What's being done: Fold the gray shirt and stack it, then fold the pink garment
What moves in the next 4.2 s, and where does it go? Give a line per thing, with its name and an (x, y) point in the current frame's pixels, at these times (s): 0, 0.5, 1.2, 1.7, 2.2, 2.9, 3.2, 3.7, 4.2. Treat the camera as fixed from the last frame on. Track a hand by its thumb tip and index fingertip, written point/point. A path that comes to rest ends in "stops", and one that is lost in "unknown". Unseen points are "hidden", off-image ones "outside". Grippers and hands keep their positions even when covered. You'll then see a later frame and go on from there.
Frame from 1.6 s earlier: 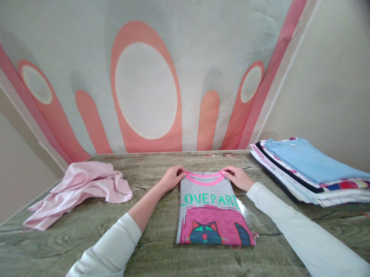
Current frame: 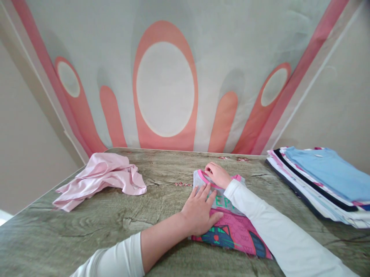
gray shirt with pink collar and cat print: (225, 212) (225, 211) (223, 208) (223, 206) (221, 206) (221, 203) (215, 192) (212, 184) (213, 185)
left hand: (224, 214)/(218, 192) (233, 220)/(228, 199) (246, 233)/(242, 209) (256, 253)/(254, 221) (255, 252)/(255, 222) (251, 249)/(251, 217) (239, 227)/(240, 203) (231, 210)/(227, 190) (217, 212)/(216, 189)
right hand: (207, 170)/(207, 173) (221, 180)/(220, 180) (227, 176)/(229, 178) (243, 170)/(242, 171) (236, 173)/(240, 177) (242, 171)/(241, 171) (232, 186)/(224, 176) (235, 185)/(230, 173) (231, 206)/(224, 185)

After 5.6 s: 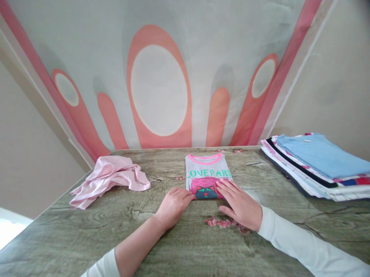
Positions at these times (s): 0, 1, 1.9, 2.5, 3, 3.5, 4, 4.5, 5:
left hand: (191, 201)/(196, 198) (191, 170)/(186, 177) (194, 173)/(187, 178) (207, 178)/(205, 166) (185, 161)/(184, 155) (207, 175)/(202, 163) (199, 171)/(196, 160) (230, 196)/(230, 181) (230, 196)/(226, 177)
right hand: (221, 209)/(215, 187) (219, 213)/(209, 193) (219, 213)/(209, 193) (218, 214)/(209, 193) (221, 207)/(210, 189) (213, 162)/(214, 154) (221, 162)/(222, 156) (229, 177)/(224, 168) (229, 186)/(224, 174)

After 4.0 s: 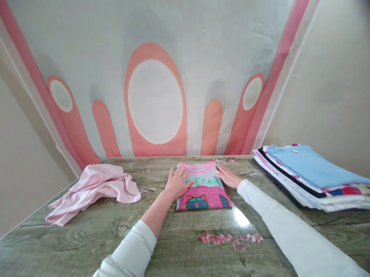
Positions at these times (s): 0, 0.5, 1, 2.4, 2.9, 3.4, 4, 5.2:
gray shirt with pink collar and cat print: (202, 187) (202, 186) (202, 186) (202, 188) (201, 187) (199, 189) (203, 197) (239, 185)
left hand: (194, 181)/(191, 170) (225, 209)/(225, 192) (224, 209)/(220, 188) (180, 205)/(180, 199) (180, 206)/(181, 201) (189, 214)/(191, 217) (178, 184)/(173, 176) (213, 175)/(212, 171)
right hand: (216, 172)/(217, 166) (224, 188)/(219, 178) (224, 198)/(218, 184) (231, 207)/(233, 209) (230, 205)/(226, 194) (228, 213)/(219, 194) (231, 193)/(232, 187) (267, 176)/(267, 173)

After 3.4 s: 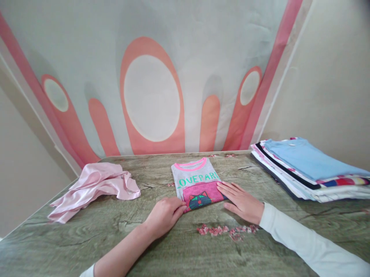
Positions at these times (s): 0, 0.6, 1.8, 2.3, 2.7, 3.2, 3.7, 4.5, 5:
gray shirt with pink collar and cat print: (197, 184) (201, 191) (237, 178) (326, 140) (308, 154) stops
pink T-shirt with bunny print: (95, 186) (95, 186) (95, 186) (95, 186) (95, 186) (95, 186) (89, 190) (185, 193) (207, 195)
left hand: (186, 208)/(188, 211) (177, 180)/(172, 172) (210, 170)/(209, 166) (271, 127)/(263, 121) (243, 164)/(241, 161) (190, 189)/(192, 187) (138, 179)/(125, 169) (197, 207)/(198, 180) (181, 186)/(181, 178)
right hand: (225, 206)/(217, 188) (228, 187)/(230, 181) (263, 169)/(263, 167) unknown

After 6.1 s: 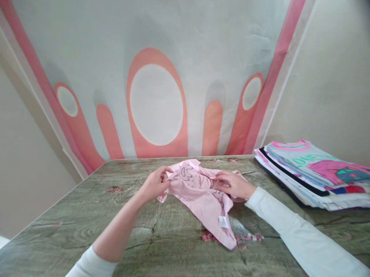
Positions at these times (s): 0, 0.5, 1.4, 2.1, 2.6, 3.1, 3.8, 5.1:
pink T-shirt with bunny print: (201, 192) (202, 215) (208, 200) (203, 193) (191, 198) (178, 202) (184, 191) (208, 146)
left hand: (168, 181)/(172, 174) (168, 201)/(169, 203) (179, 197)/(183, 190) (203, 231)/(202, 193) (221, 233)/(216, 212) (203, 209)/(207, 205) (174, 178)/(175, 174) (141, 135)/(142, 132)
right hand: (218, 189)/(215, 181) (228, 188)/(227, 182) (246, 168)/(245, 168) unknown

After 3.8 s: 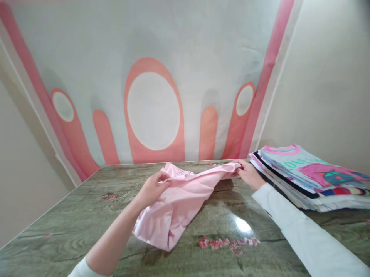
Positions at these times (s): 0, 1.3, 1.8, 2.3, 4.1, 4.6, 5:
pink T-shirt with bunny print: (180, 196) (199, 155) (211, 198) (206, 213) (207, 209) (201, 206) (200, 208)
left hand: (171, 183)/(171, 179) (138, 142)/(139, 139) (163, 123)/(164, 123) (171, 168)/(173, 168) (167, 167)/(168, 167) (165, 166)/(162, 171) (164, 167)/(161, 171)
right hand: (233, 168)/(229, 165) (295, 123)/(288, 121) (243, 123)/(243, 126) unknown

